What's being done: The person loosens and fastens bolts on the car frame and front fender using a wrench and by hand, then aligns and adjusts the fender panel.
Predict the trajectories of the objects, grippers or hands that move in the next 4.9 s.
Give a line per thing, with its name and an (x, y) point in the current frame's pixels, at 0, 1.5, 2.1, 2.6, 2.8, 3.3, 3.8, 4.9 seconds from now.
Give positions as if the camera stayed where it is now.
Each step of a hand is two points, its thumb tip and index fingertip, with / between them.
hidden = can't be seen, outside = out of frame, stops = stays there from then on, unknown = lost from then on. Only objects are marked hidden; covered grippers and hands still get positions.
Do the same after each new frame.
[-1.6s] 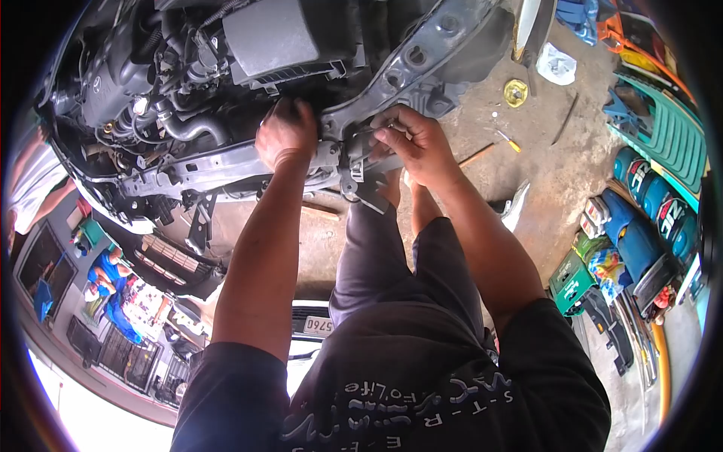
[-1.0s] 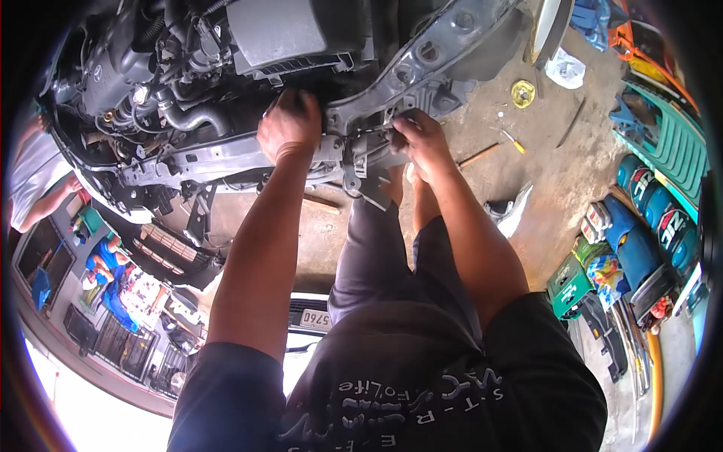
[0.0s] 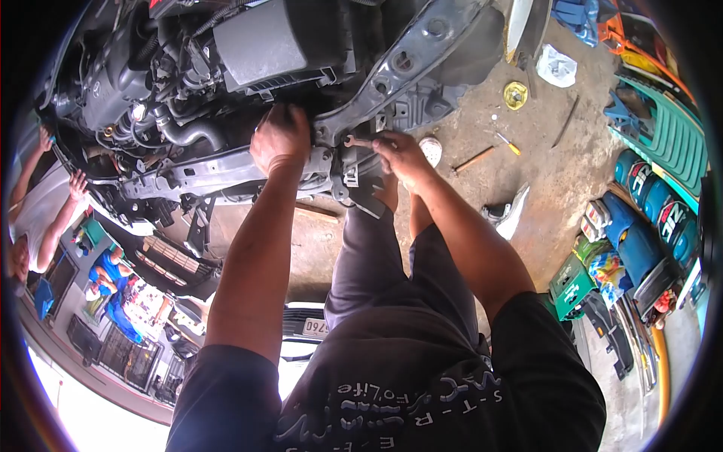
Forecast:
silver metal wrench: (364, 142) (360, 144) (355, 158) (364, 144) (363, 144) (348, 158) (358, 147) (353, 149)
right hand: (371, 144)/(370, 148) (364, 148)/(365, 147) (354, 150)/(353, 167) (366, 142)/(379, 145) (361, 145)/(376, 147) (351, 156)/(347, 172) (358, 145)/(374, 140) (349, 141)/(363, 158)

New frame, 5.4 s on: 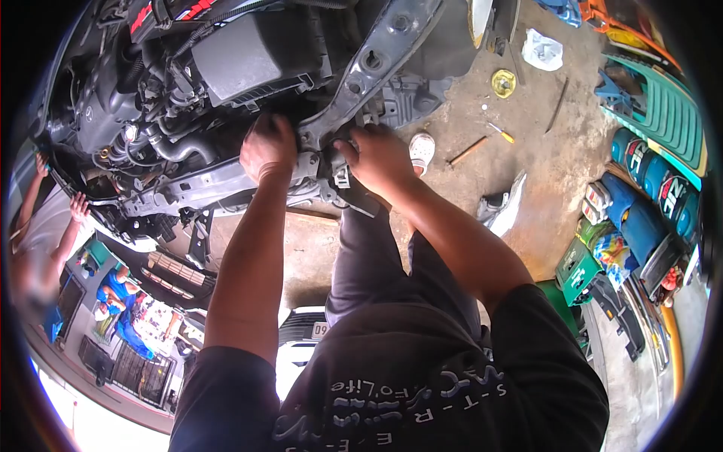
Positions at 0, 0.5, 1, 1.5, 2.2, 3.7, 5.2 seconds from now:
right hand: (339, 144)/(356, 141) (334, 144)/(333, 166) (334, 138)/(351, 137) (335, 145)/(348, 154) (330, 139)/(332, 161) (340, 156)/(337, 155) (343, 148)/(346, 163)

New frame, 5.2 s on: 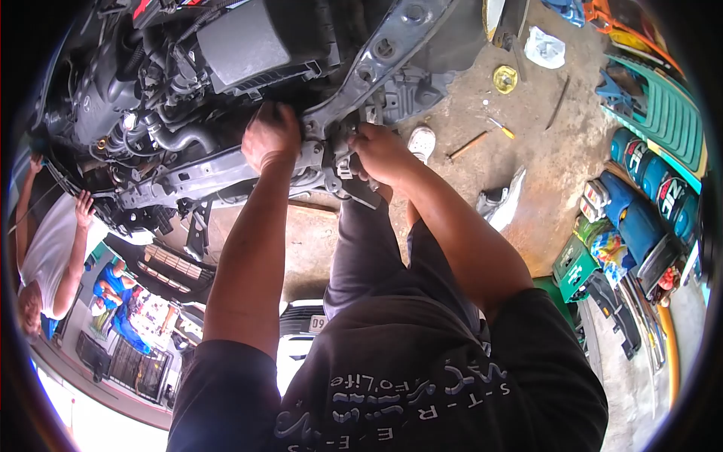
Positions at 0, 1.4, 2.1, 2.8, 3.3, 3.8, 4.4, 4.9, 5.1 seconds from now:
silver metal wrench: (355, 136) (340, 142) (342, 142) (340, 144) (350, 145) (342, 141) (338, 134) (344, 144) (340, 145)
right hand: (348, 137)/(351, 152) (338, 153)/(344, 152) (346, 158)/(343, 139) (337, 151)/(339, 146) (347, 154)/(348, 150) (339, 154)/(338, 137) (333, 141)/(335, 150) (340, 160)/(338, 146) (335, 157)/(332, 137)

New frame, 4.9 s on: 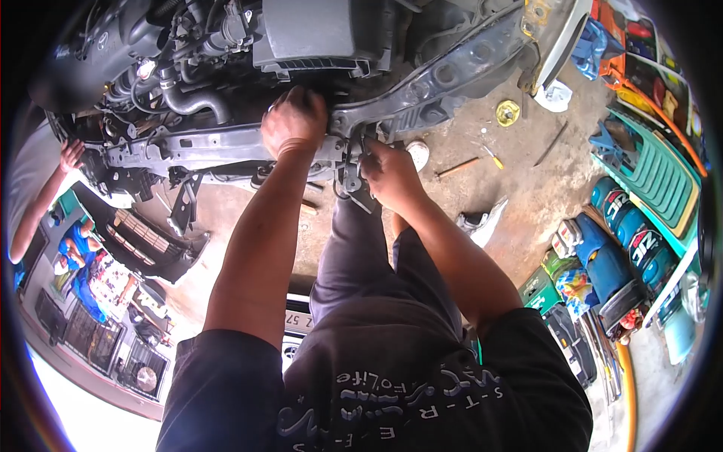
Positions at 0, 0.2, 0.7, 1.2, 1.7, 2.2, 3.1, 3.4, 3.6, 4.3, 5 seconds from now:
silver metal wrench: (366, 147) (363, 146) (371, 143) (366, 144) (364, 147) (363, 148) (362, 157) (379, 171) (394, 152) (370, 160) (365, 155)
left hand: (312, 91)/(304, 98) (311, 92)/(305, 101) (313, 92)/(304, 98) (310, 93)/(305, 101) (310, 92)/(305, 101) (309, 92)/(304, 100) (312, 92)/(302, 98) (313, 107)/(302, 103) (312, 102)/(304, 100) (312, 93)/(305, 99) (311, 91)/(304, 99)
right hand: (360, 162)/(359, 147) (357, 158)/(358, 137) (364, 129)/(363, 134) (362, 151)/(360, 151) (359, 160)/(355, 147) (360, 166)/(358, 128) (361, 147)/(361, 148) (372, 156)/(364, 148) (392, 126)/(384, 128) (375, 185)/(376, 175) (362, 193)/(372, 153)

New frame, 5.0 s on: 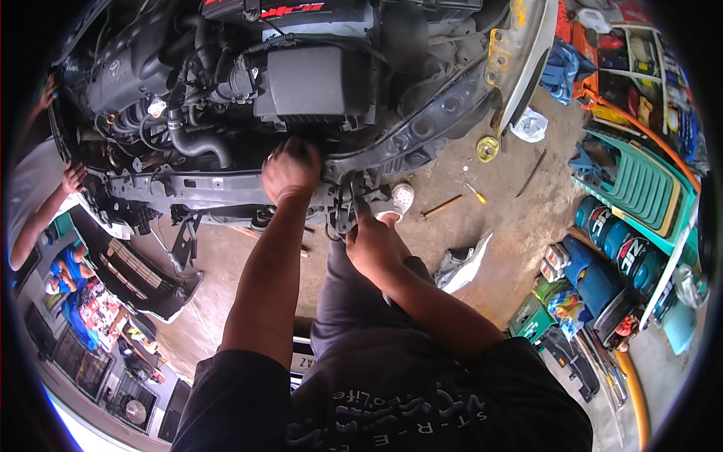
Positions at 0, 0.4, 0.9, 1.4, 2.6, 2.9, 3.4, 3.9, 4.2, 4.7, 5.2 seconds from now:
silver metal wrench: (355, 200) (352, 196) (351, 197) (353, 195) (354, 186) (350, 183) (351, 185) (360, 190) (341, 179) stops
left hand: (306, 142)/(299, 149) (309, 143)/(300, 148) (312, 142)/(301, 136) (310, 142)/(300, 147) (305, 143)/(300, 151) (304, 144)/(299, 150) (304, 142)/(299, 148) (306, 145)/(301, 148) (309, 169)/(311, 158) (323, 177)/(323, 163) (333, 183)/(332, 164)
right hand: (352, 234)/(360, 198) (341, 227)/(353, 188) (350, 227)/(356, 188) (351, 226)/(358, 185) (350, 199)/(344, 194) (348, 195)/(347, 197) (350, 197)/(351, 205) (378, 201)/(379, 200) (359, 180)/(361, 181) (356, 179)/(355, 173) (357, 187)/(357, 172)

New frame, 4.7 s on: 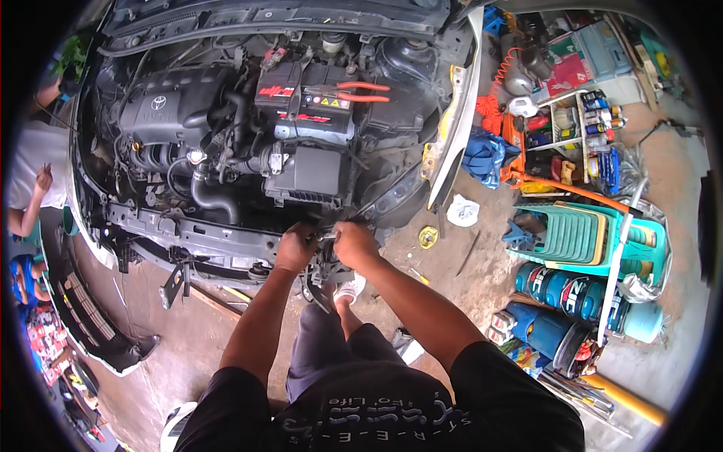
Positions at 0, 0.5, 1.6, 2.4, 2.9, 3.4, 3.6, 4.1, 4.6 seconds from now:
silver metal wrench: (327, 236) (329, 237) (311, 237) (308, 235) (306, 234) hidden hidden hidden (308, 231)
right hand: (340, 237)/(338, 235) (340, 244)/(340, 234) (316, 245)/(322, 235) (301, 248)/(299, 238) (317, 241)/(319, 233) (312, 238)/(314, 232) (309, 248)/(315, 240) (302, 261)/(305, 249) (317, 224)/(321, 221)

